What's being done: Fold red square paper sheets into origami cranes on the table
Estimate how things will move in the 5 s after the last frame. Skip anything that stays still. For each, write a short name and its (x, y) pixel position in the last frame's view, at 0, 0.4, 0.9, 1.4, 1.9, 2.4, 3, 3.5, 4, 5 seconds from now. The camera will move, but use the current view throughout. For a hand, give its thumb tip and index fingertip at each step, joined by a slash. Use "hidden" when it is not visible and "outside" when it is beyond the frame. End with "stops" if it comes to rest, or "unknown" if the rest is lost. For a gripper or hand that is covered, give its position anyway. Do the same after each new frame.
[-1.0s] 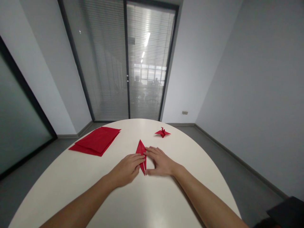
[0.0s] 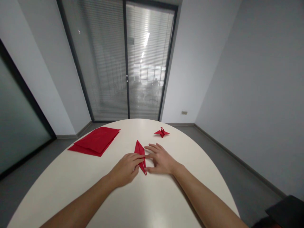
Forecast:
partly folded red origami paper: (141, 155) (141, 155) (141, 155) (135, 154) (135, 154) (136, 157) (136, 156) (136, 154) (137, 153) (139, 157)
left hand: (138, 166)/(146, 161) (138, 166)/(146, 160) (138, 165)/(146, 160) (138, 163)/(142, 159) (136, 161)/(140, 160) (135, 157)/(139, 157) (134, 160)/(140, 160) (135, 164)/(142, 156) (136, 164)/(139, 153) (137, 161)/(140, 160)
right hand: (147, 172)/(142, 157) (147, 170)/(143, 159) (148, 169)/(144, 159) (146, 164)/(144, 164) (148, 160)/(146, 162) (149, 160)/(143, 159) (149, 160)/(141, 159) (144, 166)/(139, 157) (139, 176)/(140, 153) (144, 160)/(143, 160)

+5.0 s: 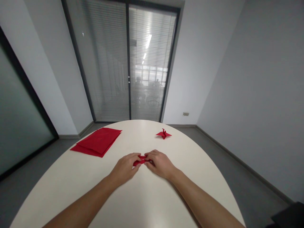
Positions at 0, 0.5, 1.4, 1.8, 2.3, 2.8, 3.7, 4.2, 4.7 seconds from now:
partly folded red origami paper: (142, 159) (142, 160) (142, 160) (142, 161) (143, 161) (142, 159) (143, 152) stops
left hand: (139, 163)/(142, 162) (139, 162)/(142, 160) (138, 161)/(141, 162) (138, 161)/(141, 161) (139, 161)/(139, 162) (136, 160)/(140, 157) (135, 156)/(138, 155) (133, 154)/(137, 154) (133, 153)/(134, 153)
right hand: (146, 162)/(145, 162) (146, 161)/(144, 160) (146, 160)/(143, 159) (147, 161)/(142, 160) (148, 160)/(144, 160) (150, 158)/(146, 158) (153, 156)/(150, 157) (152, 154)/(151, 156) (153, 153)/(152, 154)

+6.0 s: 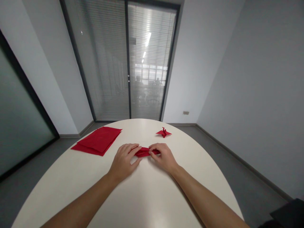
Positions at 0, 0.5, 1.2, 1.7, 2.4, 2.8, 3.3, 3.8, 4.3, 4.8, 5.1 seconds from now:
partly folded red origami paper: (144, 152) (143, 156) (142, 153) (142, 153) (141, 154) (141, 154) (141, 155) (142, 159) stops
left hand: (139, 156)/(141, 148) (140, 157)/(142, 156) (136, 152)/(137, 150) (136, 155)/(139, 155) (139, 155)/(141, 153) (139, 155)/(140, 149) (140, 155)/(140, 148) (141, 155)/(141, 151) (141, 156)/(140, 154) stops
right hand: (151, 152)/(150, 152) (146, 157)/(145, 157) (145, 156)/(145, 152) (145, 153)/(147, 151) (145, 152)/(145, 150) (142, 157)/(142, 154) (142, 158)/(144, 151) (144, 154)/(144, 154) (144, 157)/(146, 152) (145, 156)/(146, 154) (146, 156)/(145, 156)

